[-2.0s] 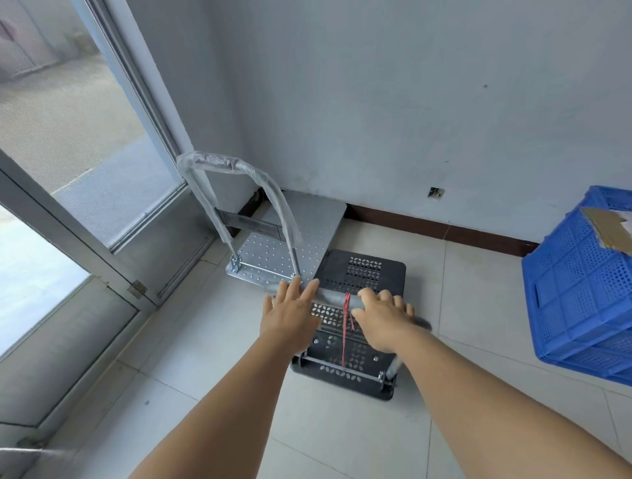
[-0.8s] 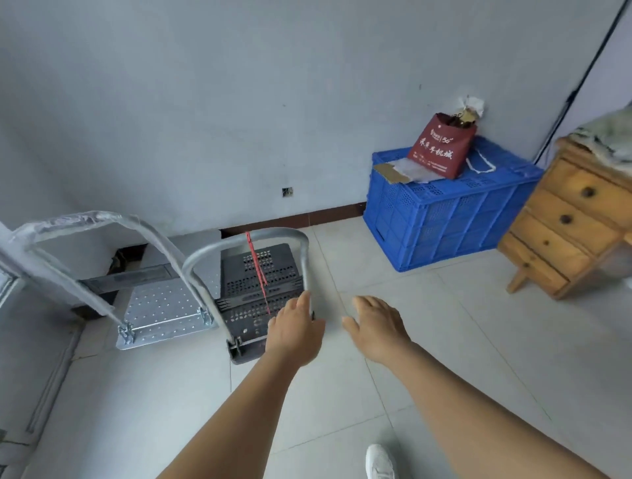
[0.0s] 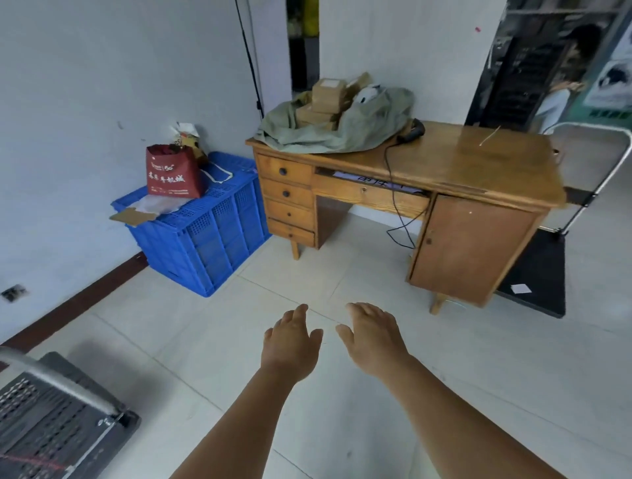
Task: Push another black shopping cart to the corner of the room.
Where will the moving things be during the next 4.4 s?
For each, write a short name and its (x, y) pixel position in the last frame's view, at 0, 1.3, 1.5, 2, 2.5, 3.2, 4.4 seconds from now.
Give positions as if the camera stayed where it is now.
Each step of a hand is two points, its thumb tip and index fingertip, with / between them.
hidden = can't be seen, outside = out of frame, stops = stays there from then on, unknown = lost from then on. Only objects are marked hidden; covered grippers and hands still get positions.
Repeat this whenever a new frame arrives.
black solid platform cart with white sticker: (548, 247) (548, 247) (548, 247) (548, 247) (548, 247) (548, 247) (528, 216)
left hand: (318, 323)/(304, 298) (628, 246)/(619, 227) outside outside outside outside outside
right hand: (339, 319)/(346, 305) outside outside outside outside outside outside

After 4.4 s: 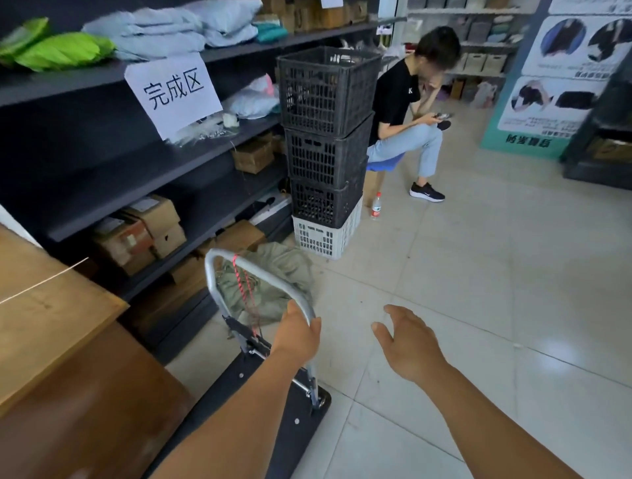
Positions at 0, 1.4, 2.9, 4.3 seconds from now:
black solid platform cart with white sticker: (252, 375) outside outside outside
left hand: (314, 317)/(291, 300) (343, 467)/(306, 435) outside unknown
right hand: (376, 318)/(385, 301) (342, 406)/(306, 369) outside unknown

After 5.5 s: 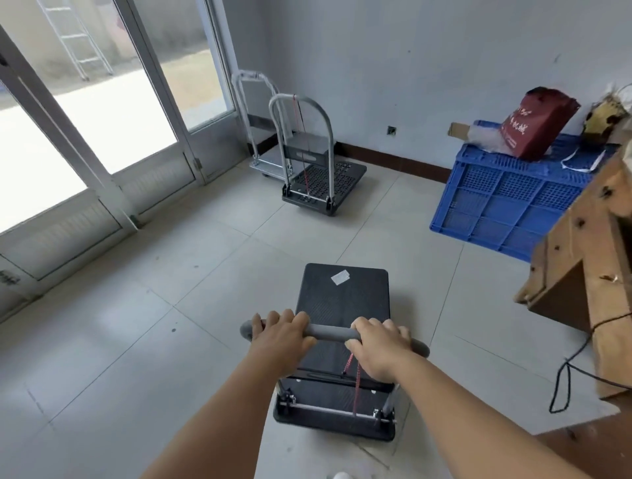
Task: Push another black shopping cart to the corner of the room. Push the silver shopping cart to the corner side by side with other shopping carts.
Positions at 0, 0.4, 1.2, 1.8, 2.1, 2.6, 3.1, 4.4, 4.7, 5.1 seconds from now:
black solid platform cart with white sticker: (338, 346) (336, 260) (347, 168) (369, 124) (376, 118) (396, 191) stops
left hand: (313, 334)/(305, 328) (317, 250)/(312, 248) (339, 159)/(337, 159) (359, 115)/(362, 110) (358, 105)/(361, 96) (340, 88)/(341, 80) (277, 72)/(276, 65) (238, 65)/(237, 59) (241, 72)/(242, 66) (243, 76)/(241, 79)
right hand: (348, 335)/(353, 332) (344, 252)/(349, 253) (357, 160)/(360, 164) (375, 116)/(378, 120) (383, 105)/(385, 109) (358, 95)/(370, 86) (287, 69)/(296, 66) (251, 69)/(258, 66) (249, 75)/(260, 72) (249, 75)/(257, 79)

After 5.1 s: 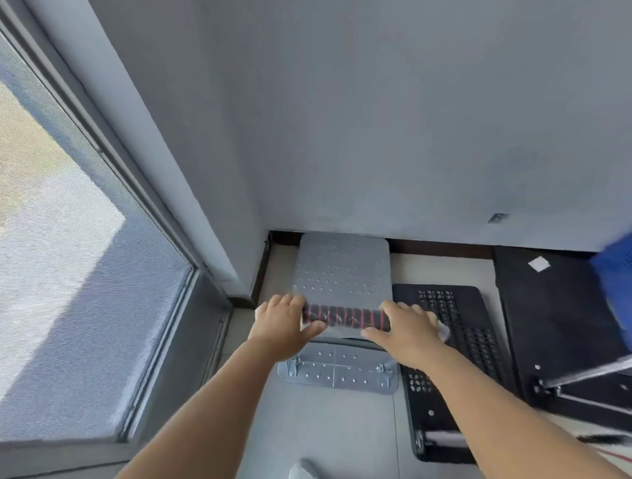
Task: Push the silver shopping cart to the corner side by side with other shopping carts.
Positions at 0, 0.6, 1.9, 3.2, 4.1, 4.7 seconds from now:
black perforated platform cart: (459, 356) (459, 356) (459, 356) (459, 356) (459, 356) (467, 373)
silver platform cart with plastic-wrapped handle: (341, 316) (338, 351) (293, 321) (298, 307) stops
left hand: (324, 320)/(303, 310) (326, 416)/(299, 398) (235, 284)/(221, 279) (279, 265)/(257, 231) outside outside
right hand: (361, 325)/(379, 317) (371, 418)/(388, 399) (271, 282)/(290, 279) (302, 278)/(329, 243) outside outside

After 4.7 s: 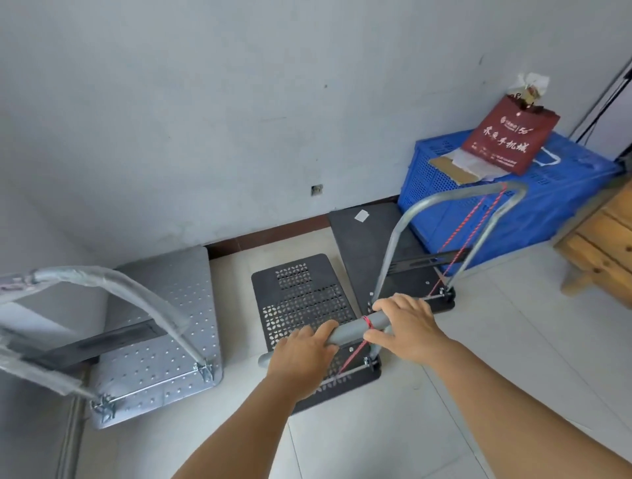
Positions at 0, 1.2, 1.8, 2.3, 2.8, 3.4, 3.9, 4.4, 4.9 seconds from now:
black perforated platform cart: (316, 321) (255, 290) (257, 279) (261, 282) stops
black solid platform cart with white sticker: (405, 257) (405, 257) (405, 257) (405, 257) (405, 257) (405, 257) (463, 203) (472, 203) (447, 203)
left hand: (333, 336)/(335, 317) (206, 272)/(208, 263) (208, 245)/(211, 240) (238, 243)/(224, 217) (373, 230)/(350, 202) (468, 199)/(450, 176) (461, 192)/(447, 181) (458, 202)/(446, 206) (432, 209)/(421, 214)
right hand: (363, 329)/(372, 307) (233, 267)/(251, 260) (233, 241)/(248, 235) (259, 234)/(277, 204) (407, 221)/(421, 193) (505, 192)/(520, 173) (498, 181)/(510, 160) (491, 195)/(503, 195) (463, 196)/(482, 192)

